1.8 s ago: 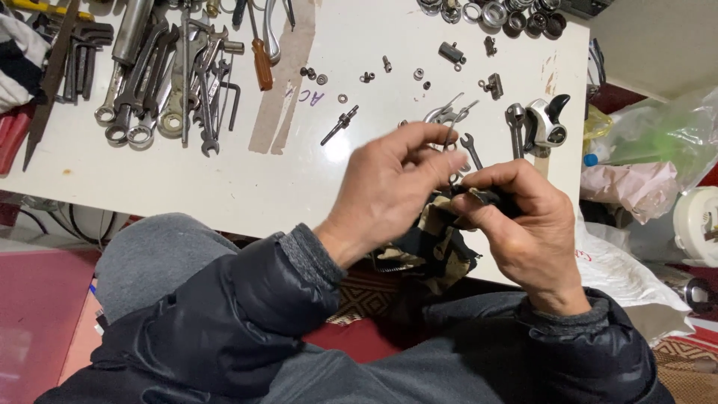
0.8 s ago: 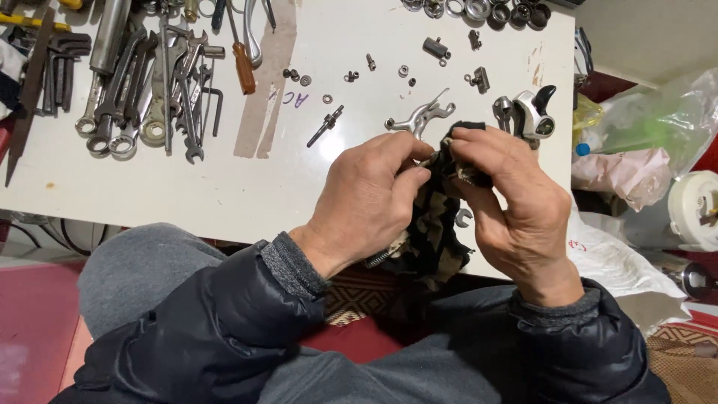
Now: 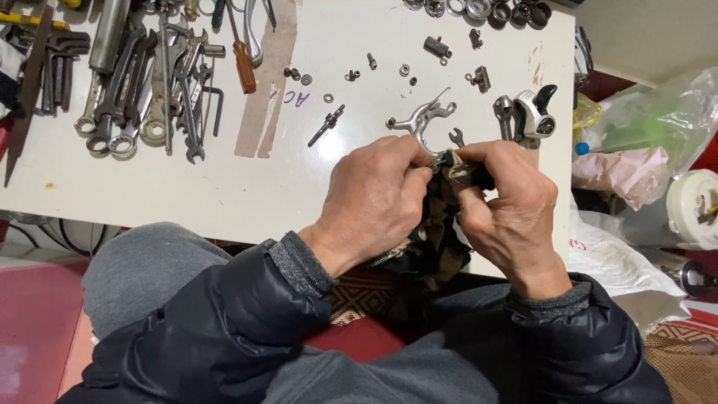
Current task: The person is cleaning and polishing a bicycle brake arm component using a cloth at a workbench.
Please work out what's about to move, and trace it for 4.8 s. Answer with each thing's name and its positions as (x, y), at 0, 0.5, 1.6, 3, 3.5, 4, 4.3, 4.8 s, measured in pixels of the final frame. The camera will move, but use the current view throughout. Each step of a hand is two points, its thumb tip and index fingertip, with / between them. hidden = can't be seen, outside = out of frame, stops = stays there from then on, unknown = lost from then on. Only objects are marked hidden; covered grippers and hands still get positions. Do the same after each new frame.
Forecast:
black and tan striped cloth: (438, 224) (430, 233) (429, 233) (414, 222) (415, 218) (414, 222) (408, 225) (420, 225)
coiled wire brake spring: (438, 163) hidden (432, 170) (425, 161) (388, 126) (327, 158) (332, 154) (333, 159)
left hand: (422, 170)/(420, 176) (417, 173)/(413, 181) (417, 167)/(417, 174) (428, 153)/(426, 158) (390, 122)/(393, 126) (317, 158)/(320, 160) (323, 154)/(324, 158) (331, 144)/(317, 150)
right hand: (464, 173)/(459, 159) (466, 178)/(439, 158) (452, 171)/(441, 167) (431, 207)/(428, 191) (472, 182)/(488, 167) (457, 189)/(461, 178) (437, 203)/(443, 173) (458, 216)/(447, 192)

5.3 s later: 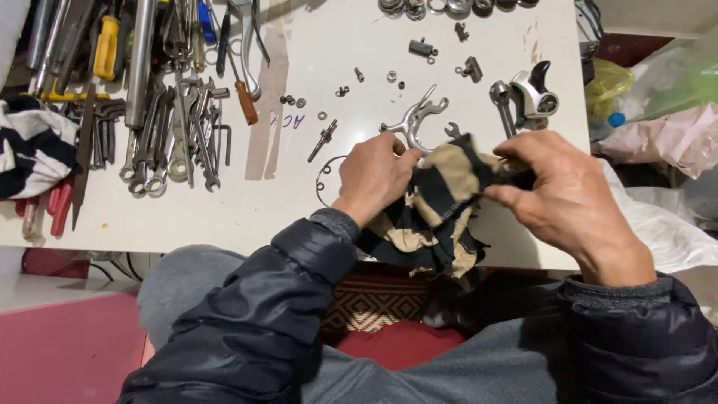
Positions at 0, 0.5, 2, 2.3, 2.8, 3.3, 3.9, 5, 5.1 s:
black and tan striped cloth: (435, 208) (439, 203) (453, 196) (453, 218) (461, 262) (424, 244) (425, 230) (417, 192) (419, 202)
silver Y-shaped brake arm: (408, 121) (410, 121) (405, 84) (448, 86) (480, 121) (426, 146) (425, 125) (415, 142) (413, 129)
left hand: (418, 147)/(401, 159) (425, 145)/(408, 166) (417, 87)/(412, 85) (466, 102)/(456, 103) (487, 148)/(495, 135) (422, 161)/(442, 147) (420, 130)/(429, 125) (406, 123)/(398, 125) (423, 132)/(414, 132)
right hand: (487, 191)/(496, 156) (482, 212)/(475, 165) (520, 133)/(529, 124) (487, 132)/(486, 123) (476, 184)/(476, 168) (437, 199)/(431, 194) (429, 181)/(427, 181) (461, 118)/(453, 82) (431, 135)/(431, 109)

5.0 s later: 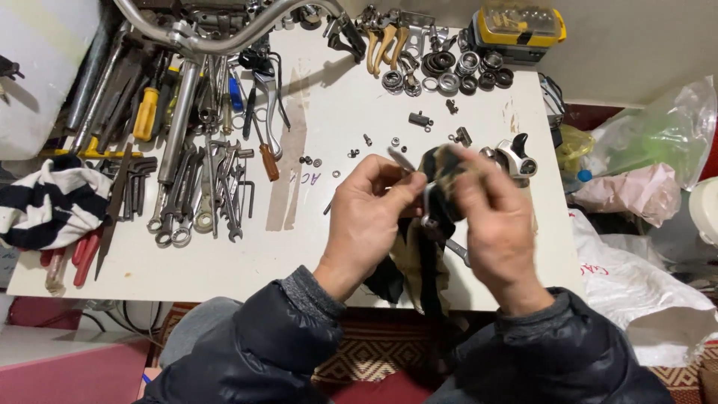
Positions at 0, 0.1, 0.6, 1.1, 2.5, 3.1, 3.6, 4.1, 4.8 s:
black and tan striped cloth: (429, 230) (429, 238) (437, 243) (450, 209) (444, 216) (447, 208) (433, 223) (426, 240) (426, 243)
silver Y-shaped brake arm: (422, 189) (421, 178) (457, 207) (433, 187) (439, 199) (436, 203) (409, 187) (426, 202) (419, 195)
left hand: (418, 174)/(410, 175) (432, 182)/(424, 182) (448, 202)/(458, 197) (424, 174)/(422, 178) (433, 186)/(421, 195) (432, 190)/(430, 205) (422, 183)/(412, 181) (431, 193)/(424, 188) (422, 185)/(412, 180)
right hand: (463, 173)/(455, 145) (438, 184)/(438, 164) (466, 165)/(451, 152) (517, 151)/(497, 144) (469, 164)/(468, 159) (457, 165)/(458, 157) (437, 187)/(438, 174) (448, 175)/(447, 164) (430, 212)/(440, 180)

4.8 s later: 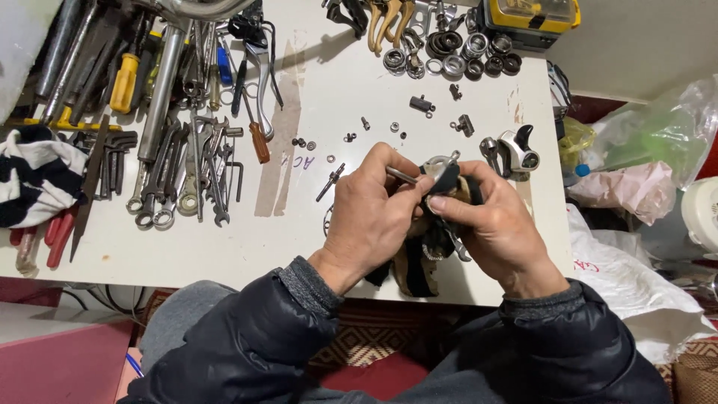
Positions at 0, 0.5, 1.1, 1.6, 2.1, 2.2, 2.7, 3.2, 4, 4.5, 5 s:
black and tan striped cloth: (424, 238) (432, 236) (434, 241) (439, 235) (435, 238) (435, 240) (437, 234) (435, 227) (438, 254) (445, 215) (436, 212)
silver Y-shaped brake arm: (421, 189) (427, 185) (442, 186) (443, 182) (436, 186) (442, 192) (434, 191) (430, 172) (456, 212) (428, 163) (439, 171)
left hand: (424, 177)/(414, 172) (429, 152)/(419, 186) (439, 164)/(425, 190) (444, 167)/(431, 196) (426, 187)/(421, 187) (421, 196)/(415, 194) (412, 192)/(428, 183) (417, 181)/(433, 172) (429, 207)/(450, 210) (404, 173)/(420, 166) (415, 180)/(423, 171)
right hand: (430, 206)/(442, 172) (441, 186)/(444, 188) (440, 196)/(447, 189) (444, 181)/(447, 189) (454, 207)/(454, 187) (452, 209)/(458, 199) (460, 195)/(460, 185) (466, 175)/(471, 162) (438, 230)/(442, 214) (495, 163)/(510, 155) (475, 177)/(438, 157)

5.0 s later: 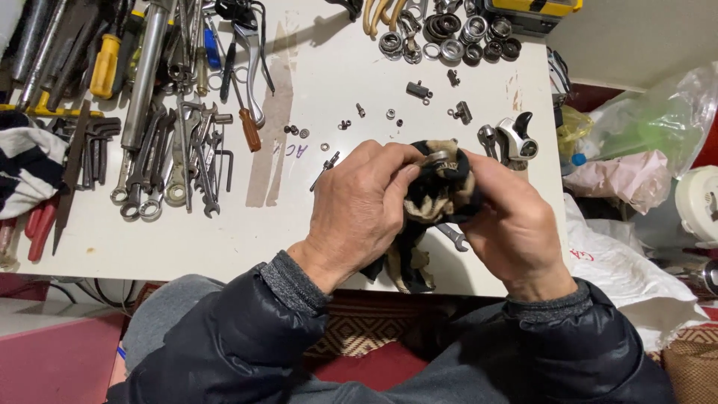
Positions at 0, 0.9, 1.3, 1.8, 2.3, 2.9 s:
black and tan striped cloth: (432, 202) (441, 227) (443, 231) (444, 225) (444, 202) (454, 231)
silver Y-shaped brake arm: (435, 159) (444, 192) (445, 187) (442, 185) (423, 162) (453, 194)
left hand: (410, 168)/(419, 159) (430, 198)/(434, 191) (432, 189)/(443, 186) (429, 192)/(439, 186) (407, 171)/(418, 161) (441, 191)/(458, 177)
right hand: (472, 165)/(434, 145) (446, 192)/(450, 167) (468, 180)/(459, 162) (463, 183)/(462, 168) (493, 157)/(491, 144) (492, 182)/(489, 164)

